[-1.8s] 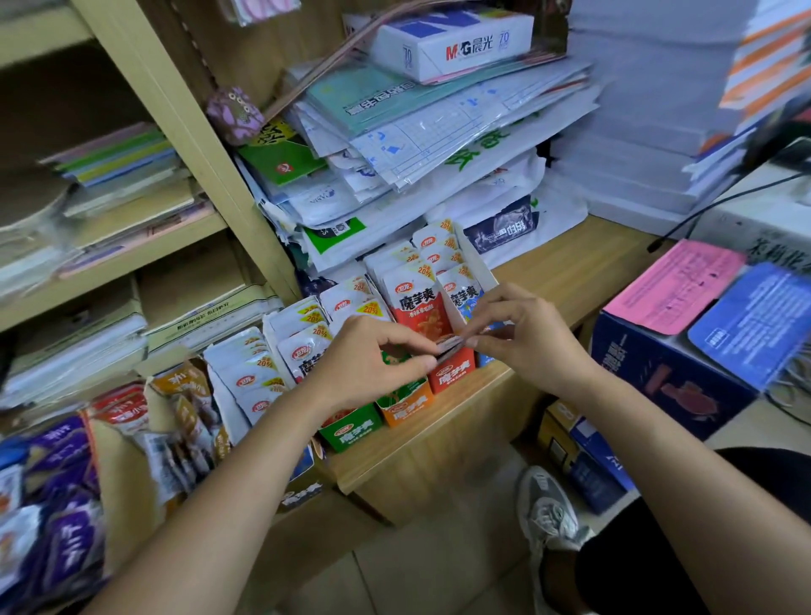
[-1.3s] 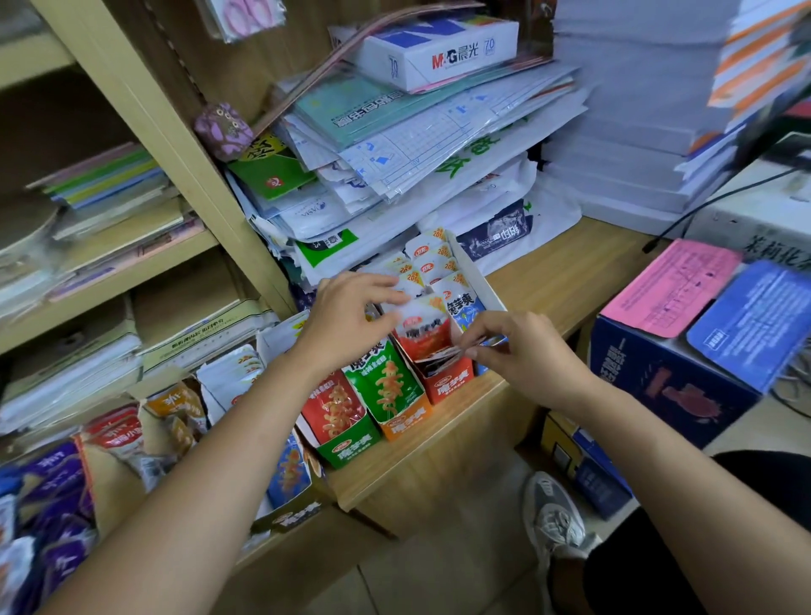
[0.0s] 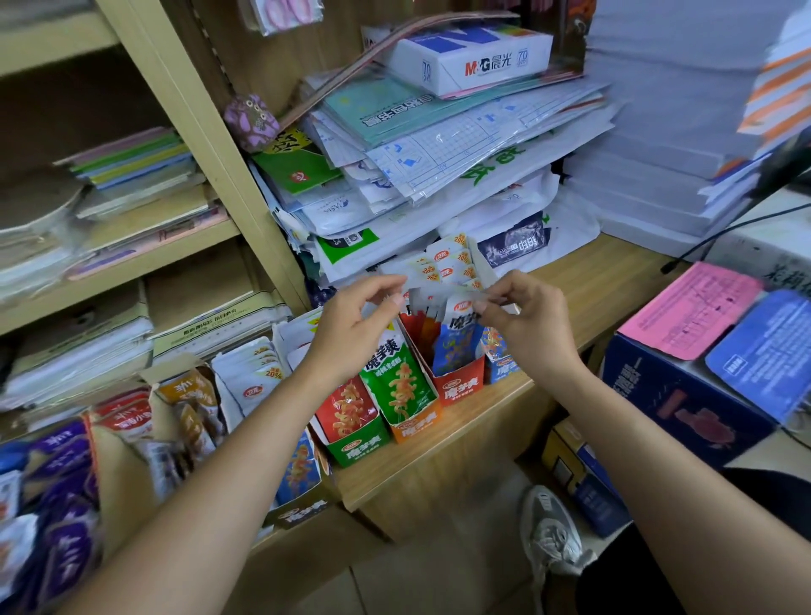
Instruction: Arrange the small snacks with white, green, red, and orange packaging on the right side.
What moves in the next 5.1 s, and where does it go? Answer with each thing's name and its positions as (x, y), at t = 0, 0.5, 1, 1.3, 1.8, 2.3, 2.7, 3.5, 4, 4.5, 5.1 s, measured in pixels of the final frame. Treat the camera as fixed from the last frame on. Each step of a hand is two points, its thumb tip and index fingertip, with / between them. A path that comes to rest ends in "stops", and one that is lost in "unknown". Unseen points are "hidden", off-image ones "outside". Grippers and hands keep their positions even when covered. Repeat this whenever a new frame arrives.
blue snack packet: (456, 335) (483, 327) (488, 319) (476, 334) (477, 328) (480, 320) (500, 326) (493, 310) (489, 326) stops
orange snack packet: hidden (444, 311) (453, 302) (432, 318) (336, 311) (323, 368) (311, 374) (366, 357) (373, 270) (362, 250) (339, 281)
green snack packet: (394, 372) (394, 372) (394, 372) (394, 372) (394, 372) (394, 372) (394, 372) (394, 372) (394, 372) (384, 377) (402, 402)
red snack packet: hidden (448, 345) (452, 340) (449, 345) (446, 313) (438, 339) stops
left hand: (396, 295)/(406, 275) (469, 347)/(448, 287) (434, 326)/(439, 311) (414, 306)/(412, 310) (325, 326)/(320, 330) (329, 382)/(323, 384) (327, 386)/(320, 385) (357, 375)/(348, 371) (341, 301)/(328, 296) (389, 359)/(375, 323) (399, 411)/(401, 404)
right hand: (477, 305)/(486, 307) (505, 277)/(518, 277) (513, 276)/(533, 278) (501, 297)/(511, 295) (494, 284)/(502, 281) (516, 284)/(514, 281) (525, 279)/(515, 285) (501, 261)/(512, 288) (479, 264)/(484, 246) (434, 241)/(444, 255) (432, 263)/(432, 281)

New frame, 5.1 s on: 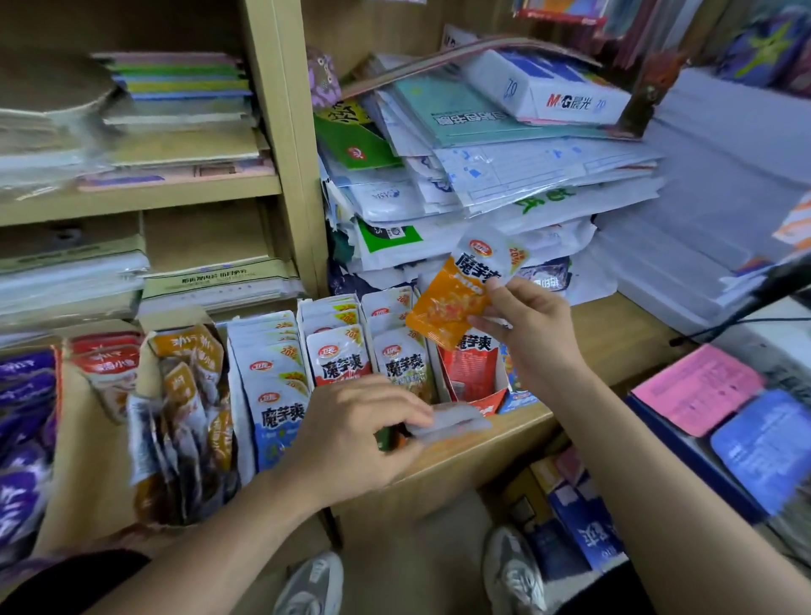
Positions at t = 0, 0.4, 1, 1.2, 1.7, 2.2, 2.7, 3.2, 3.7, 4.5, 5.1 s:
orange snack packet: (464, 287) (475, 278) (449, 281) (462, 274) (470, 275) (451, 285) (407, 387) stops
green snack packet: (446, 421) (421, 382) (452, 405) (433, 393) (424, 383) (450, 422) (435, 405) (436, 402) (427, 387) (381, 371) (419, 389)
bunch of snack packets with red front: hidden hidden hidden hidden hidden hidden hidden hidden hidden (423, 378) (453, 401)
left hand: (429, 426)/(432, 420) (424, 371)/(405, 327) (434, 417)/(437, 410) (416, 371)/(421, 345) (435, 381)/(422, 322) (444, 433)/(442, 410) (426, 421)/(428, 407) (430, 378)/(429, 364) (406, 354)/(411, 345) (341, 329)/(336, 312) (395, 326)/(398, 323)
right hand: (491, 283)/(485, 300) (500, 273)/(497, 288) (478, 275)/(478, 303) (491, 269)/(479, 299) (500, 271)/(487, 296) (486, 278)/(474, 302) (455, 320)/(451, 306) (472, 340)/(473, 293) (435, 415)/(441, 340) (459, 399)/(452, 344) (424, 428)/(441, 347)

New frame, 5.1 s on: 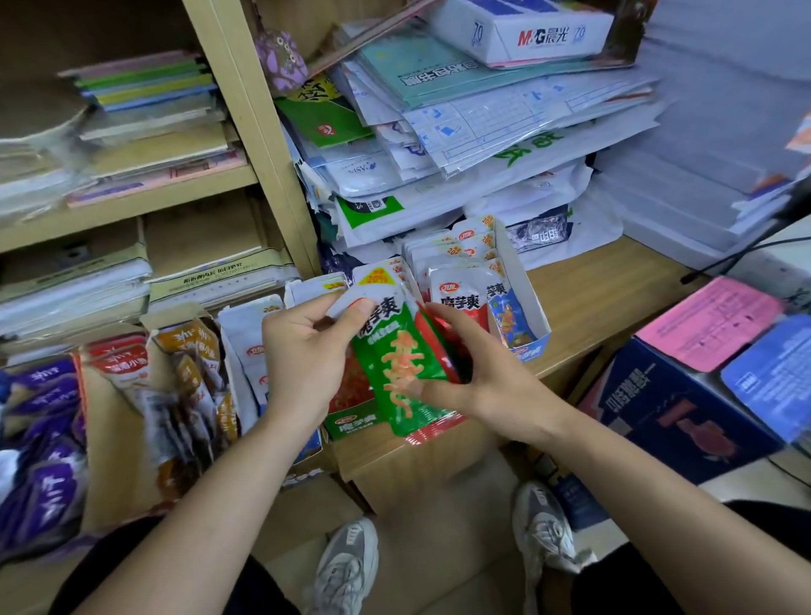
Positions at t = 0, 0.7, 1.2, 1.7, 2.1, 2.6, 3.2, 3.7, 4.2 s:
green snack packet: (392, 351) (453, 351) (393, 314) (420, 310) (459, 288) (546, 278) (572, 287) (621, 269) (612, 264)
bunch of snack packets with red front: (435, 361) (496, 385) (448, 322) (466, 315) (510, 296) (603, 291) (630, 302) (682, 289) (669, 282)
red snack packet: (331, 368) (331, 368) (331, 368) (328, 371) (290, 302) (427, 282) (473, 304) (484, 328) (484, 328)
blue snack packet: hidden hidden hidden hidden hidden (379, 244) (470, 240) (522, 247) (500, 259)
left hand: (369, 295)/(370, 292) (455, 350)/(426, 327) (333, 294)/(335, 283) (323, 338)/(316, 334) (243, 277)/(246, 279) (398, 238)/(373, 260) (442, 267)/(418, 284) (470, 226)/(459, 233) (518, 276)/(505, 274)
right hand: (405, 389)/(422, 311) (469, 383)/(470, 357) (418, 348)/(425, 323) (433, 334)/(443, 313) (471, 316)/(480, 299) (556, 305)/(569, 290) (583, 315)/(598, 298) (631, 294)/(648, 282) (625, 288)/(640, 275)

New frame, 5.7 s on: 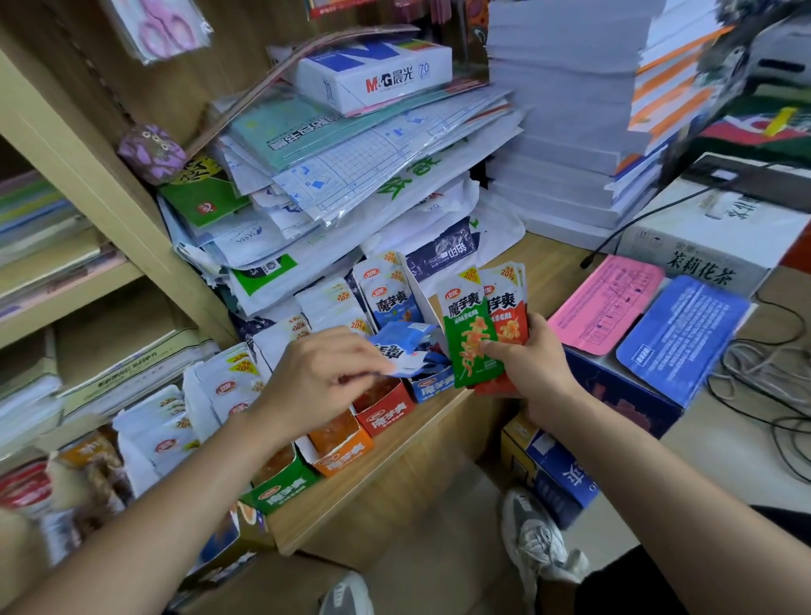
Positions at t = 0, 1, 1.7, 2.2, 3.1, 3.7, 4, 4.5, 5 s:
green snack packet: (468, 327) (462, 351) (463, 355) (475, 339) (447, 310) (427, 305) (402, 319) (383, 349) (195, 386)
bunch of snack packets with red front: (507, 320) (497, 346) (500, 354) (516, 343) (498, 313) (468, 306) (440, 313) (429, 341) (330, 366)
red snack packet: hidden hidden (415, 329) (399, 301) (311, 364) (348, 364) (352, 377) (333, 392) hidden
left hand: (386, 370)/(394, 364) (427, 352)/(422, 334) (420, 296)/(421, 297) (388, 235)/(382, 247) (238, 338)/(230, 321) (323, 342)/(319, 320) (323, 375)/(322, 356) (317, 361)/(294, 349) (139, 369)/(126, 375)
right hand: (478, 340)/(502, 317) (473, 365)/(496, 338) (470, 369)/(497, 342) (477, 356)/(504, 338) (458, 340)/(478, 305) (435, 326)/(457, 297) (412, 340)/(429, 311) (399, 379)/(412, 340) (311, 399)/(325, 358)

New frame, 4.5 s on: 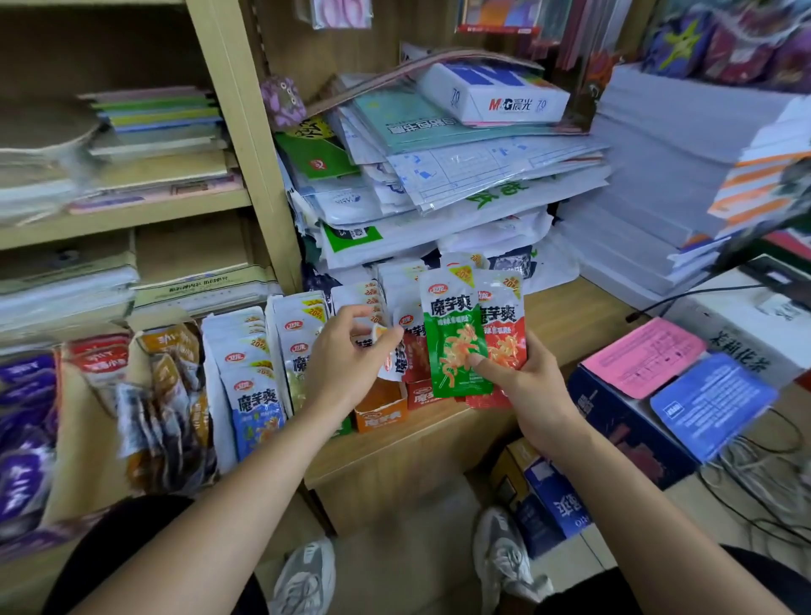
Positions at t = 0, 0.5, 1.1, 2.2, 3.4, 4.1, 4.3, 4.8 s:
green snack packet: (454, 332) (294, 311) (236, 364) (311, 373) (297, 386) stops
bunch of snack packets with red front: (502, 336) (415, 330) (341, 338) (409, 314) (394, 321) (390, 324) (387, 324) (471, 296)
yellow-green snack packet: (302, 361) (302, 361) hidden hidden (292, 324) (254, 315) (266, 312) (306, 269)
left hand: (402, 323)/(377, 308) (262, 280)/(256, 281) (210, 332)/(207, 337) (323, 360)/(316, 317) (238, 303)/(253, 291) (214, 307)/(230, 300) (207, 287)/(215, 276) (246, 251)/(254, 265)
right hand: (468, 361)/(483, 331) (396, 352)/(407, 323) (315, 362)/(330, 332) (388, 322)/(407, 304) (373, 328)/(397, 309) (369, 331)/(392, 310) (367, 331)/(388, 313) (446, 304)/(464, 293)

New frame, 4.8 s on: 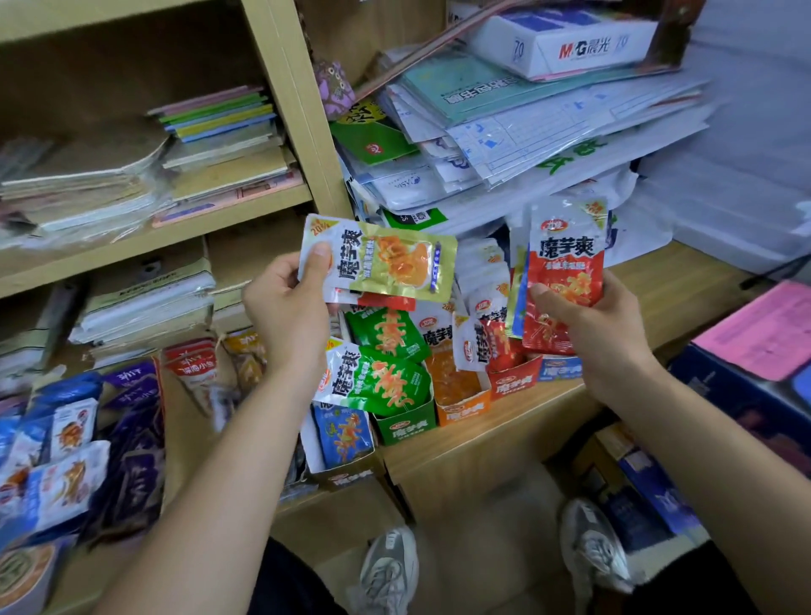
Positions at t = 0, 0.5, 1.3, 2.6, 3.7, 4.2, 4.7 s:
bunch of snack packets with red front: (563, 274) (638, 278) (614, 285) (345, 363) (424, 333) (422, 344) (415, 340)
yellow-green snack packet: (379, 260) (467, 282) (407, 246) (264, 380) (320, 415) (337, 425) (322, 431)
left hand: (318, 247)/(327, 260) (422, 253)/(417, 295) (358, 228)/(367, 248) (229, 342)/(236, 347) (306, 390)/(289, 342) (349, 379)/(349, 367) (325, 390)/(330, 369)
right hand: (534, 285)/(552, 271) (606, 281)/(626, 269) (587, 286)/(605, 278) (335, 391)/(353, 348) (405, 350)/(420, 326) (403, 357)/(420, 331) (396, 355)/(411, 327)

